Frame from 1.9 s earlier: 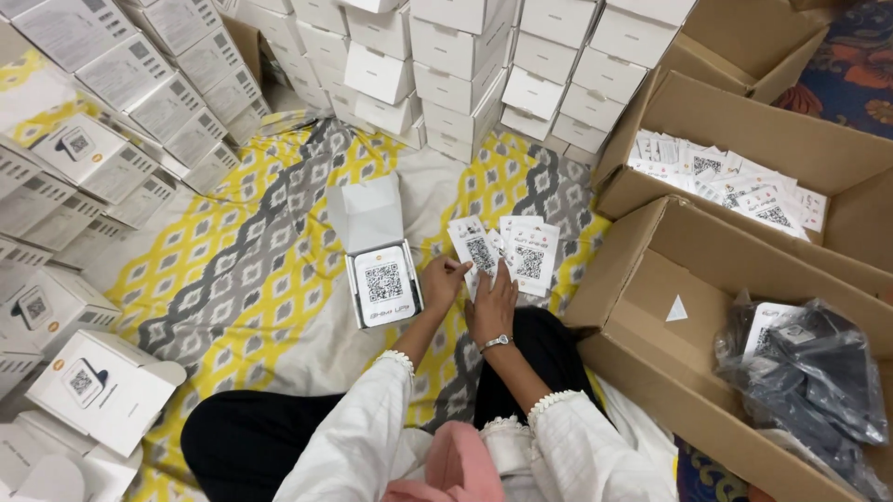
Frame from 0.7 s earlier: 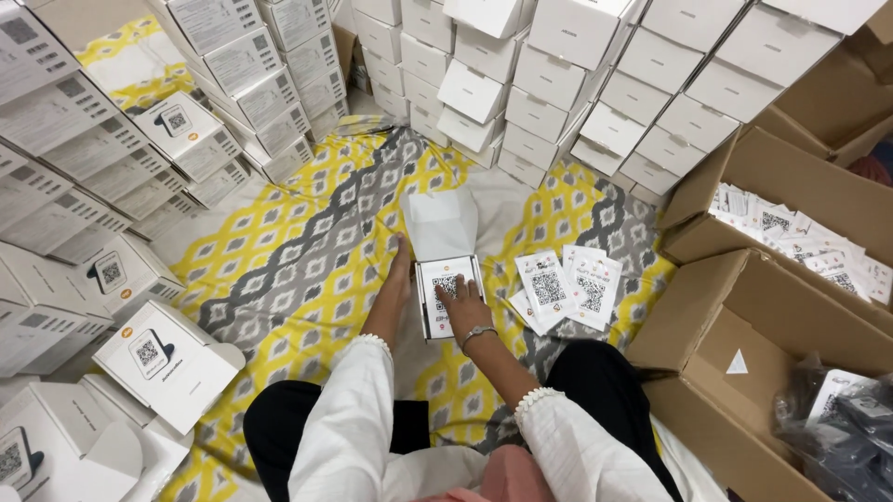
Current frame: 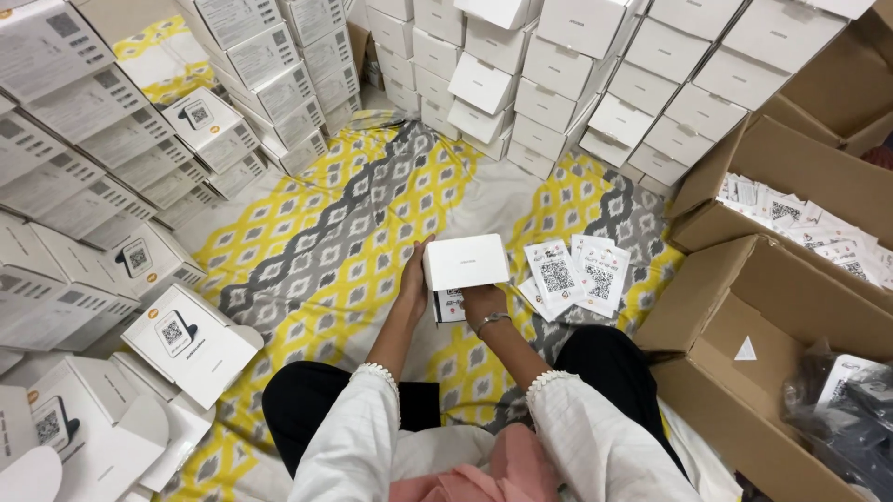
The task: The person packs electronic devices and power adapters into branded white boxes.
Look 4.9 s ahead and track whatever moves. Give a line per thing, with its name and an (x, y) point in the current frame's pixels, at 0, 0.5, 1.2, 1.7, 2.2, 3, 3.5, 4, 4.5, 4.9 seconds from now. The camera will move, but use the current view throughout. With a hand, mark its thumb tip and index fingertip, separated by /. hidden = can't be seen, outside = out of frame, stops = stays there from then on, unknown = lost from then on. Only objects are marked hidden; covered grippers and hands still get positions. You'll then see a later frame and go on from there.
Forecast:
white branded box: (465, 283) (459, 283) (464, 283) (461, 292) (466, 294) (471, 274) (474, 288) (560, 86) outside outside
left hand: (418, 242)/(436, 237) (412, 243)/(430, 238) (426, 245)/(430, 244) (439, 300)/(431, 299) (442, 286)/(452, 291) (456, 283)/(436, 257) (461, 307)/(437, 264) (527, 144)/(527, 68) (563, 4)/outside (549, 0)/outside
right hand: (468, 300)/(464, 286) (503, 283)/(507, 272) (528, 274)/(515, 274) (473, 299)/(497, 283) (486, 294)/(490, 293) (492, 278)/(503, 252) (493, 301)/(500, 252) (564, 147)/(602, 86) outside outside

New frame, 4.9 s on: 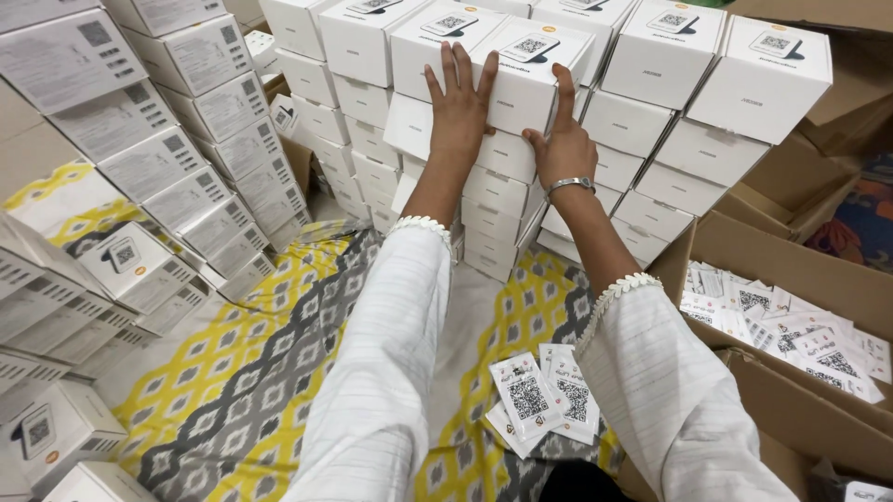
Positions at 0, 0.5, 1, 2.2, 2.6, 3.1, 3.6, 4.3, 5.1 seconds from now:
white branded box: (527, 77) (516, 155) stops
white branded box: (98, 485) (98, 485) (98, 485) (415, 409) (407, 401) (400, 407) (415, 416) (442, 426) (438, 467)
left hand: (493, 129)/(490, 46) (347, 283)/(315, 250) (148, 451)/outside (440, 489)/(421, 426) (428, 448)/(418, 430) (399, 426)/(386, 441) (371, 388)/(379, 400) (394, 385)/(392, 377) (489, 427)/(480, 416)
right hand: (526, 130)/(566, 65) (405, 259)/(431, 204) (197, 474)/(219, 404) (498, 414)/(488, 411) (462, 438)/(452, 408) (437, 446)/(419, 426) (442, 454)/(429, 434) (459, 498)/(443, 483) (506, 484)/(497, 454)

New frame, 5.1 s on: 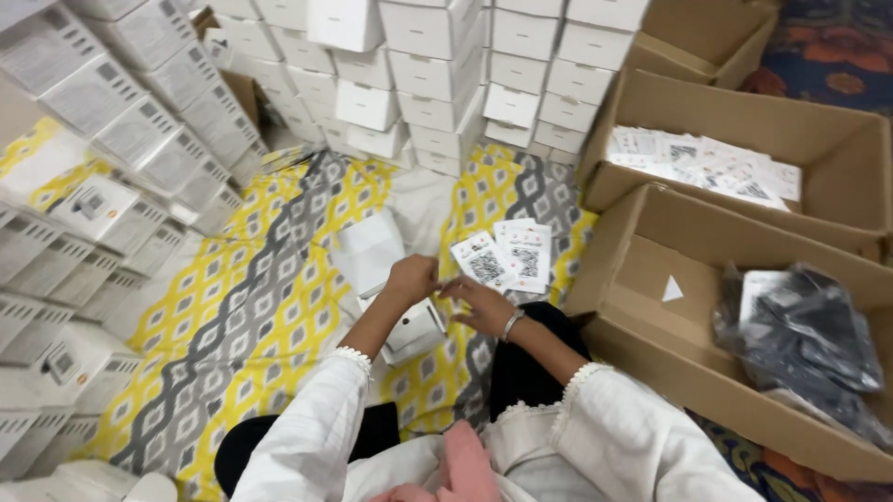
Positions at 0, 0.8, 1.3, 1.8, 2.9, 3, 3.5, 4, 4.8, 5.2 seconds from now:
QR payment device in plastic bag: (774, 301) (752, 311) (639, 304) (633, 334) (447, 274) (424, 274) (407, 300) (421, 303) (407, 282) (400, 285)
left hand: (438, 287)/(429, 280) (708, 320)/(705, 313) (633, 269)/(634, 295) (625, 293)/(622, 301) (426, 298)/(408, 246) (406, 311)/(383, 249) (399, 306)/(387, 253) (359, 253)/(382, 253) (337, 275)/(362, 263) (338, 260)/(355, 265)
right hand: (452, 320)/(441, 298) (773, 296)/(806, 305) (656, 290)/(662, 293) (656, 320)/(661, 339) (434, 231)/(446, 237) (406, 230)/(413, 228) (345, 268)/(365, 253) (374, 196)/(383, 177) (432, 244)/(455, 261) (436, 267)/(456, 268)

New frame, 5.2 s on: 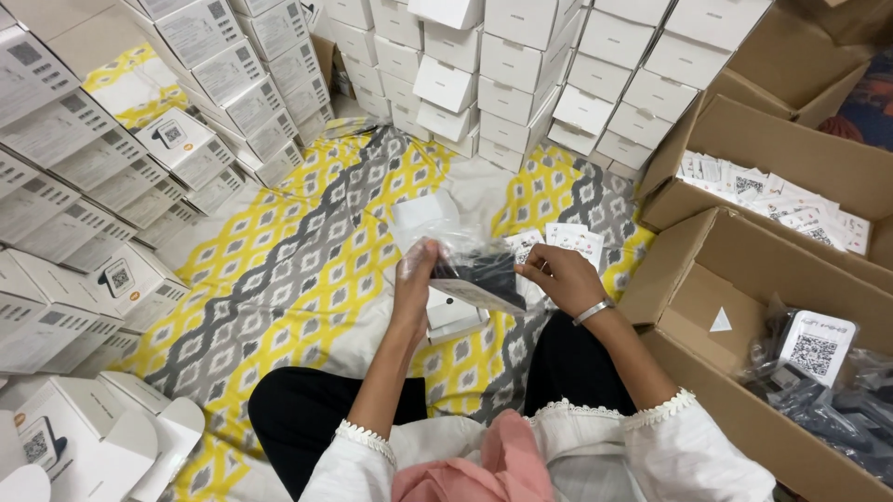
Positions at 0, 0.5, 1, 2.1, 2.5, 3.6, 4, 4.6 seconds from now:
white branded box: (451, 310) (451, 310) (451, 310) (443, 286) (441, 289) stops
QR payment device in plastic bag: (479, 280) (472, 301) (482, 312) (447, 287) (444, 293) (444, 296) (440, 295) (434, 292)
left hand: (428, 245)/(440, 253) (454, 247)/(453, 253) (450, 275)/(471, 276) (454, 320)/(444, 295) (438, 330)/(421, 300) (446, 333)/(438, 283) (443, 331)/(436, 280) (481, 289)/(476, 264)
right hand: (517, 269)/(535, 274) (468, 311)/(483, 268) (483, 268)/(476, 270) (476, 306)/(478, 283) (487, 311)/(478, 287) (467, 322)/(450, 287) (456, 313)/(443, 281) (508, 286)/(523, 266)

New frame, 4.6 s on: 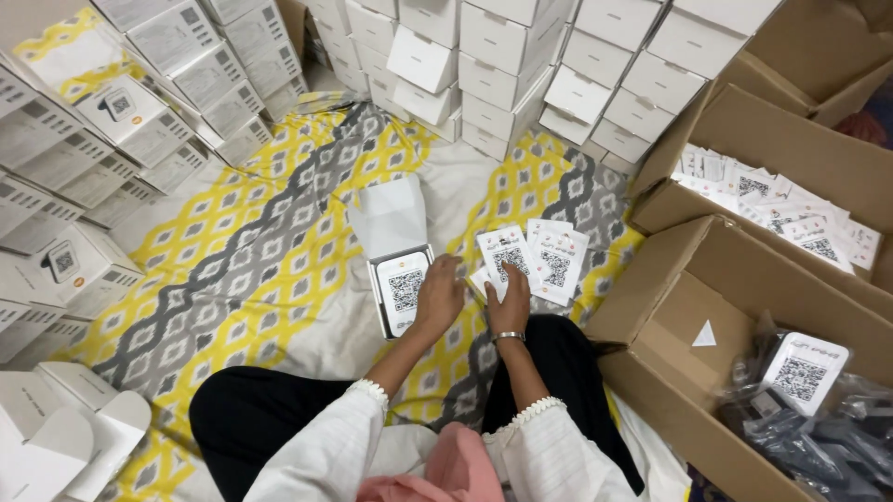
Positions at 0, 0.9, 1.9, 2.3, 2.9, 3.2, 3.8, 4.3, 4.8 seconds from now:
white branded box: (403, 284) (403, 284) (403, 284) (403, 284) (412, 280) (422, 277) (415, 282) (411, 289) (416, 294)
QR code card: (507, 258) (505, 276) (497, 275) (486, 252) (410, 284) (418, 282) (416, 285) (410, 293) hidden
left hand: (459, 284)/(455, 258) (496, 259)/(490, 258) (492, 283)/(474, 276) (476, 269)/(474, 269) (399, 303)/(383, 287) (361, 226)/(381, 241) (368, 249)/(376, 235) (368, 252)/(377, 243) (398, 294)/(376, 281)
right hand: (488, 283)/(505, 263) (480, 301)/(485, 291) (479, 304)/(497, 283) (470, 290)/(488, 258) (407, 316)/(405, 290) (415, 311)/(411, 286) (410, 315)/(408, 289) (469, 277)/(463, 268) (471, 268)/(470, 264)

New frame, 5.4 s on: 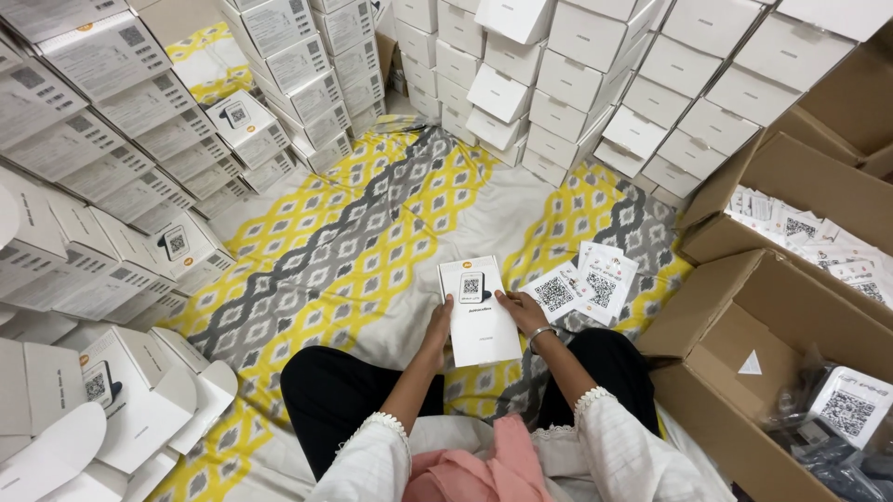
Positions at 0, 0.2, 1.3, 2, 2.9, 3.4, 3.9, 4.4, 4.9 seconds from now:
white branded box: (477, 305) (479, 305) (482, 299) (481, 276) (479, 268) (484, 279) (484, 301) (553, 272) (588, 185)
left hand: (451, 297)/(448, 305) (459, 310)/(445, 316) (453, 273)/(464, 284) (459, 269)/(452, 248) (458, 267)/(451, 253) (465, 281)/(445, 250) (466, 319)/(447, 278) (524, 295)/(540, 243) (557, 201)/(562, 177)
right hand: (496, 293)/(508, 298) (493, 298)/(510, 300) (506, 274)/(503, 286) (507, 246)/(512, 257) (498, 269)/(512, 250) (503, 285)/(520, 242) (505, 321)/(511, 266) (552, 305)/(579, 259) (586, 220)/(605, 186)

